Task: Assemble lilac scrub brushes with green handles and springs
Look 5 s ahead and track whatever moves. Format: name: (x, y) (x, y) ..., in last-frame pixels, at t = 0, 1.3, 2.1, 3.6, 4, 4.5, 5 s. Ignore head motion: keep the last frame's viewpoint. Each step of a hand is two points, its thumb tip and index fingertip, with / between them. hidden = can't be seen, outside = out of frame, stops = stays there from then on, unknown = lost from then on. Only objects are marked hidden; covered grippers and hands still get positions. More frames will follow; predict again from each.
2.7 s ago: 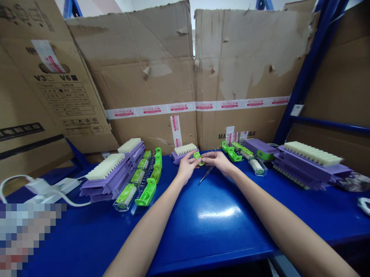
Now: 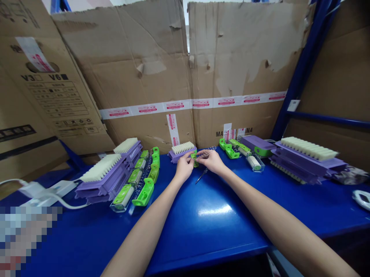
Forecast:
green plastic end cap: (194, 158) (196, 162) (198, 166) (197, 162) (195, 160) (196, 160) (196, 158)
metal coil spring: (207, 152) (207, 154) (206, 164) (203, 157) (199, 158) (203, 153) (210, 150)
left hand: (195, 158)/(196, 153) (198, 163)/(201, 155) (201, 169)/(206, 160) (198, 162)/(199, 154) (196, 158)/(196, 152) stops
right hand: (195, 160)/(195, 156) (196, 164)/(196, 162) (202, 163)/(199, 164) (197, 162)/(196, 158) (195, 161)/(192, 156) (195, 159)/(195, 156) (198, 156)/(198, 153)

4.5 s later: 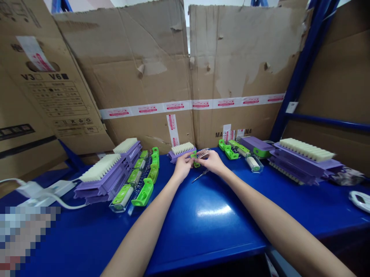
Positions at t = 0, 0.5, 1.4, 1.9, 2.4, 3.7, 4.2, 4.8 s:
metal coil spring: (202, 153) (209, 151) (210, 150) (209, 150) (209, 151) (206, 154) (203, 155) (204, 165)
left hand: (197, 158)/(195, 152) (197, 159)/(195, 150) (199, 157)/(196, 153) (198, 156)/(196, 153) (198, 160)/(196, 155) (196, 163)/(198, 155) (199, 166)/(203, 156) (200, 168)/(205, 165)
right hand: (195, 160)/(195, 156) (197, 157)/(198, 153) (198, 156)/(200, 153) (197, 157)/(199, 153) (196, 160)/(198, 156) (197, 163)/(196, 160) (197, 164)/(195, 161) (197, 167)/(197, 158)

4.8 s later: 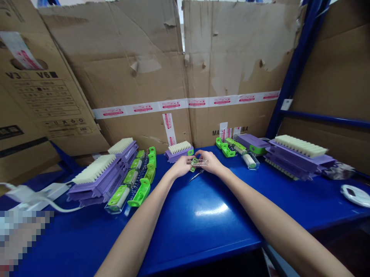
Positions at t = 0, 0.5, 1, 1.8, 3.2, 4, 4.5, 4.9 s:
green plastic end cap: (194, 165) (194, 162) (191, 157) (188, 156) (171, 150) (170, 150) (172, 153) (173, 155)
metal coil spring: (201, 163) (203, 164) (196, 154) (199, 145) (183, 142) (183, 148) (191, 158) (196, 163)
left hand: (196, 167)/(202, 164) (195, 166)/(199, 157) (191, 161)/(193, 152) (188, 150)/(186, 147) (172, 147)/(170, 145) (171, 147)/(170, 146) (177, 148)/(176, 147) (184, 147)/(183, 150)
right hand: (194, 166)/(194, 157) (193, 167)/(194, 158) (191, 164)/(190, 151) (192, 153)/(192, 147) (204, 144)/(201, 148) (204, 145)/(201, 149) stops

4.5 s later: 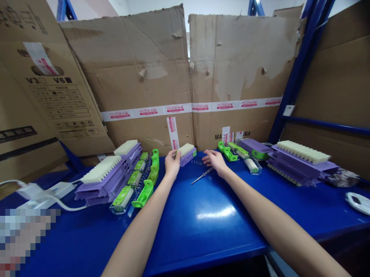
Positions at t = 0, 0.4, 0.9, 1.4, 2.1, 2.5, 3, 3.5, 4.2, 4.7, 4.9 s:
green plastic end cap: (175, 156) (176, 158) (178, 159) (180, 161) (182, 165) (183, 163) (183, 162) (183, 162) (183, 162) (185, 163) (188, 162)
metal coil spring: (193, 162) (198, 166) (202, 170) (192, 163) (193, 164) (194, 160) (194, 156) (194, 155) (194, 161) (196, 158) (197, 157)
left hand: (180, 151)/(179, 150) (187, 150)/(186, 153) (194, 153)/(193, 155) (174, 154)/(178, 154) (182, 154)/(186, 156) (181, 155)/(184, 155) (181, 155)/(183, 155) (180, 155)/(183, 155) (180, 155)/(183, 152) (184, 157)/(187, 152) (188, 155)/(190, 154)
right hand: (206, 151)/(203, 154) (206, 151)/(202, 154) (205, 151)/(201, 154) (199, 157)/(198, 156) (199, 164)/(197, 155) (205, 161)/(201, 152) (205, 154)/(203, 146) (206, 154)/(203, 147) (205, 161)/(202, 153) (187, 167)/(186, 149) (188, 167)/(182, 153)

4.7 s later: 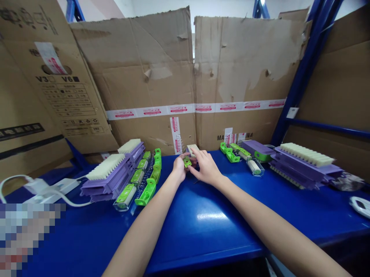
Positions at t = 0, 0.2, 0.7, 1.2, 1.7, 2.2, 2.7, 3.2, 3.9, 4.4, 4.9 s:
green plastic end cap: (187, 162) (190, 162) (212, 151) (227, 144) (225, 145) (224, 146) (222, 147) (222, 147) (222, 146) (216, 152) (198, 159)
metal coil spring: (198, 158) (199, 157) (202, 154) (213, 144) (211, 148) (210, 149) (208, 147) (208, 148) (206, 147) (201, 150) hidden
lilac scrub brush: (194, 152) (194, 152) (195, 154) (196, 155) (196, 155) (196, 155) (191, 161) (192, 165) (188, 153) (186, 154) (191, 158)
left hand: (186, 157)/(190, 152) (191, 155)/(193, 154) (195, 163)/(198, 156) (200, 166)/(200, 158) (200, 167)/(199, 159) (199, 167)/(198, 158) (204, 170)/(198, 158) (201, 174)/(192, 159) (188, 160)/(184, 146) (188, 160)/(179, 145) (193, 162)/(189, 148)
right hand: (190, 167)/(189, 149) (191, 167)/(185, 153) (208, 150)/(207, 143) (227, 142)/(227, 138) (223, 144)/(223, 140) (223, 145)/(222, 142) (223, 145)/(220, 144) (223, 145)/(220, 143) (217, 145)/(214, 138) (210, 151)/(205, 141) (195, 161)/(192, 147)

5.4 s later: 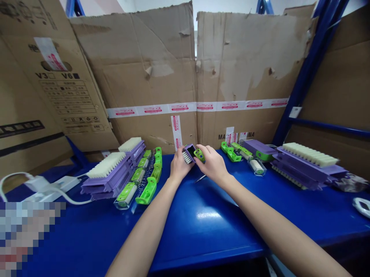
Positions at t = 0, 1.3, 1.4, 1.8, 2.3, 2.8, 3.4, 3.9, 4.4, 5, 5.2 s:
green plastic end cap: (199, 155) (194, 154) (194, 155) (196, 153) (195, 152) (191, 155) stops

